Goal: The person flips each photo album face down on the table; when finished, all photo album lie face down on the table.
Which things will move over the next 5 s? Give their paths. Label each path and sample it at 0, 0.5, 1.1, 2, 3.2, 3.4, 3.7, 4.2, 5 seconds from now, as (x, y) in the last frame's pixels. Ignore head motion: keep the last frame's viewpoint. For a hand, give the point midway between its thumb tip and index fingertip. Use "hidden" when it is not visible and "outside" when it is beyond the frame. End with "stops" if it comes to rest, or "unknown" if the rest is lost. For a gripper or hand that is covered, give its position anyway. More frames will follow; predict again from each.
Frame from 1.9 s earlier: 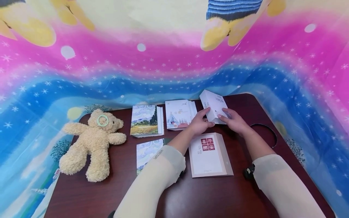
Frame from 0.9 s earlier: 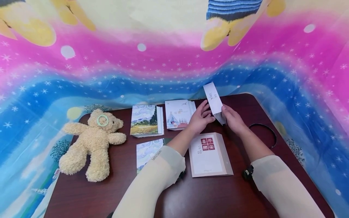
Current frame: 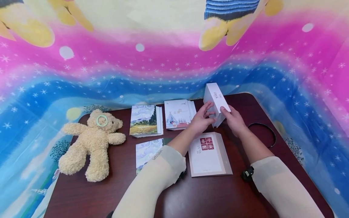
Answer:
white photo album with a barcode: (216, 104) (216, 105) (217, 105) (220, 106) (217, 109) stops
left hand: (216, 109) (216, 113) (215, 118) (216, 123) (211, 122) (211, 122) (211, 123) (211, 124) (202, 120)
right hand: (224, 105) (225, 106) (229, 106) (238, 105) (235, 114) (234, 114) (234, 115) (232, 114) (211, 111)

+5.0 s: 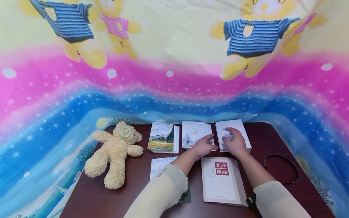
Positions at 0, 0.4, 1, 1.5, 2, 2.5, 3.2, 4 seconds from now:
left hand: (218, 141) (212, 138) (199, 135) (192, 133) (189, 134) (190, 135) (194, 134) (193, 129)
right hand: (227, 133) (220, 133) (211, 133) (208, 133) unknown

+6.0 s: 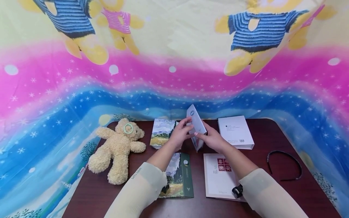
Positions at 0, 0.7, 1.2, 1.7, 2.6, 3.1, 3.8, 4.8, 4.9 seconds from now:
pastel sailboat photo album: (196, 127) (198, 128) (200, 128) (203, 128) (205, 130) (204, 131) (202, 132) stops
left hand: (194, 121) (195, 125) (199, 130) (200, 133) (201, 135) (199, 135) (196, 134) (193, 132) (193, 132)
right hand: (199, 126) (203, 124) (208, 125) (212, 125) (219, 129) (219, 131) (218, 135) (215, 137) (215, 137)

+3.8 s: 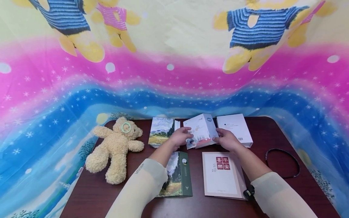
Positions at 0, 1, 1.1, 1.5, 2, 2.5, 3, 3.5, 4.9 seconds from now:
left hand: (195, 133) (191, 131) (191, 131) (191, 131) (191, 132) (186, 130) (182, 130) (174, 130) (156, 131)
right hand: (217, 133) (214, 136) (213, 136) (213, 136) (211, 134) (204, 132) (195, 133) (186, 133) (175, 138)

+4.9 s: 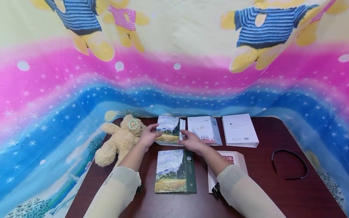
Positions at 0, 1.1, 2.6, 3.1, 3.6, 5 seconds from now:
small landscape painting photo album: (170, 130) (169, 130) (169, 124) (168, 124) (167, 124) (171, 123)
left hand: (162, 129) (161, 133) (163, 125) (166, 124) (167, 124) (172, 125)
right hand: (180, 136) (178, 139) (175, 137) (172, 135) (172, 135) (176, 122)

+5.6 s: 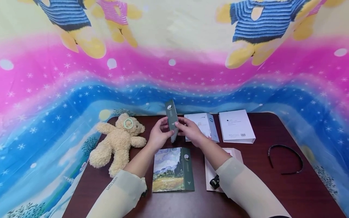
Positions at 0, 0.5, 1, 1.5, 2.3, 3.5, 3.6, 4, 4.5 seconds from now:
small landscape painting photo album: (172, 121) (176, 121) (176, 122) (174, 124) (169, 126) (166, 127) stops
left hand: (173, 124) (176, 128) (176, 131) (173, 133) (166, 134) stops
right hand: (177, 120) (182, 121) (186, 122) (186, 126) (181, 130) (179, 133) (179, 134) (180, 134) (182, 135)

